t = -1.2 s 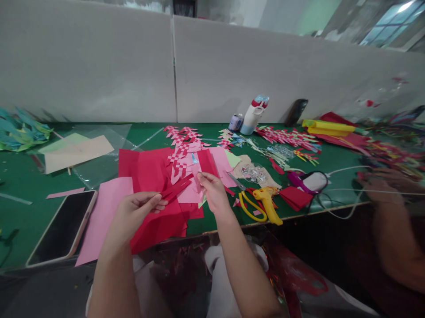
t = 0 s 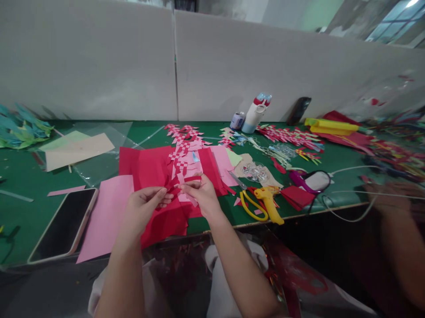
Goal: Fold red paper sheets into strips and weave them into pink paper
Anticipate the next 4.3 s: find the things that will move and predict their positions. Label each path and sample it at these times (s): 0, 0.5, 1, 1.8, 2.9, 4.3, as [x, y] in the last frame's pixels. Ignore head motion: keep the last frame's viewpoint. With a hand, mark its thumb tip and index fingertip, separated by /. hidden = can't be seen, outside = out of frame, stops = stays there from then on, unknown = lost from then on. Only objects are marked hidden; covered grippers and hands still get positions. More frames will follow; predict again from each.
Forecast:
folded red paper strips: [178, 186] [178, 186] [180, 177] [184, 183] [185, 184] [170, 187]
pink paper strip: [190, 195] [188, 196] [175, 192] [181, 200] [181, 202] [164, 206]
left hand: [168, 189]/[168, 191] [171, 192]/[170, 195] [172, 188]/[170, 190] [177, 191]/[176, 191] [180, 192]/[178, 193] [158, 188]/[156, 190]
right hand: [181, 185]/[194, 176] [184, 181]/[192, 178] [175, 189]/[184, 185] [180, 184]/[183, 187] [185, 180]/[187, 182] [206, 182]/[204, 182]

